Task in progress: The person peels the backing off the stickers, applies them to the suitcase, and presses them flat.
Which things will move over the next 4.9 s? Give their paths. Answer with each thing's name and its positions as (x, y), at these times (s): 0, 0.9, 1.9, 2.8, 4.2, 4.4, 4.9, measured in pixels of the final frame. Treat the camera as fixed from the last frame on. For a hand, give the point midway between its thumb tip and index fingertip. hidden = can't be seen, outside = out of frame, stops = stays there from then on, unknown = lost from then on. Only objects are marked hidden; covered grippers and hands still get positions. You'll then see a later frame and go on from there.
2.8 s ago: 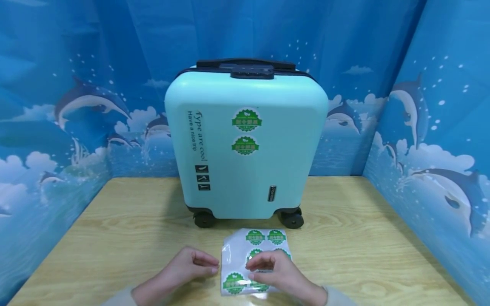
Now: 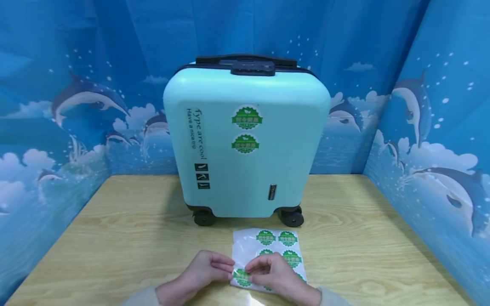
white sticker backing sheet: (268, 259) (273, 259) (274, 255) (278, 255) stops
round green sticker: (243, 277) (248, 271) (248, 264) (250, 261) (251, 257) stops
left hand: (232, 272) (238, 267) (239, 264) (242, 259) (245, 254) stops
right hand: (246, 274) (244, 269) (243, 263) (244, 259) (244, 255) stops

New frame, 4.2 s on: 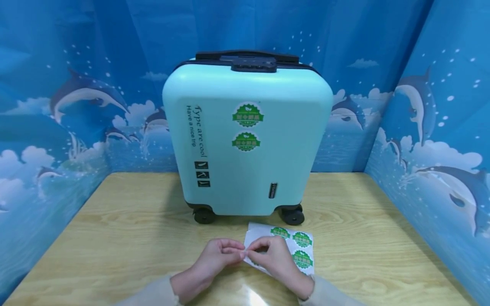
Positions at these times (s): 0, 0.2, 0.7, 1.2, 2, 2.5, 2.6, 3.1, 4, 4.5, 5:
white sticker backing sheet: (278, 253) (278, 253) (279, 252) (278, 253) (277, 252) (273, 250) (272, 250) (269, 249) (268, 251) (262, 252) (256, 255)
round green sticker: (251, 256) (251, 256) (252, 255) (252, 254) (253, 252) (250, 255) (250, 255) (249, 254) (255, 249) (255, 246) (257, 242)
left hand: (245, 252) (245, 252) (245, 250) (244, 252) (245, 253) (246, 253) (246, 253) (246, 254) (233, 255) (223, 260) (217, 275)
right hand: (244, 254) (246, 252) (247, 251) (246, 249) (247, 253) (246, 254) (246, 254) (247, 253) (259, 246) (264, 241) (265, 238)

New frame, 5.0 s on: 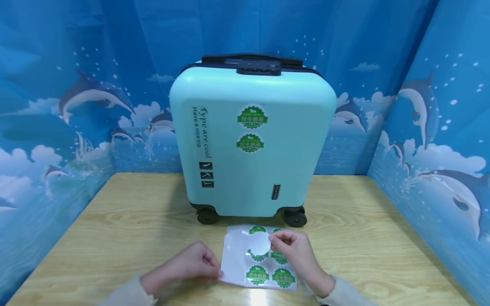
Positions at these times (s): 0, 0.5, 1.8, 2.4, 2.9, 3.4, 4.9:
round green sticker: (260, 243) (260, 235) (256, 216) (256, 215) (254, 217) (254, 216) (250, 212)
left hand: (220, 274) (225, 262) (256, 217) (258, 211) (259, 210) (257, 212) (240, 217)
right hand: (268, 239) (270, 231) (265, 212) (262, 213) (260, 216) (259, 217) (261, 210)

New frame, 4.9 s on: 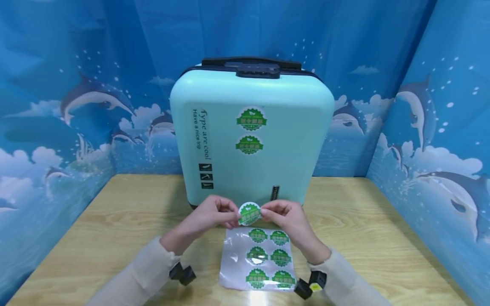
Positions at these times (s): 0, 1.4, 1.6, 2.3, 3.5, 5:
round green sticker: (250, 213) (247, 183) (247, 181) (247, 173) (246, 167) (246, 167)
left hand: (240, 218) (237, 186) (236, 184) (236, 174) (236, 169) (236, 168)
right hand: (260, 211) (259, 187) (259, 185) (258, 175) (255, 171) (257, 169)

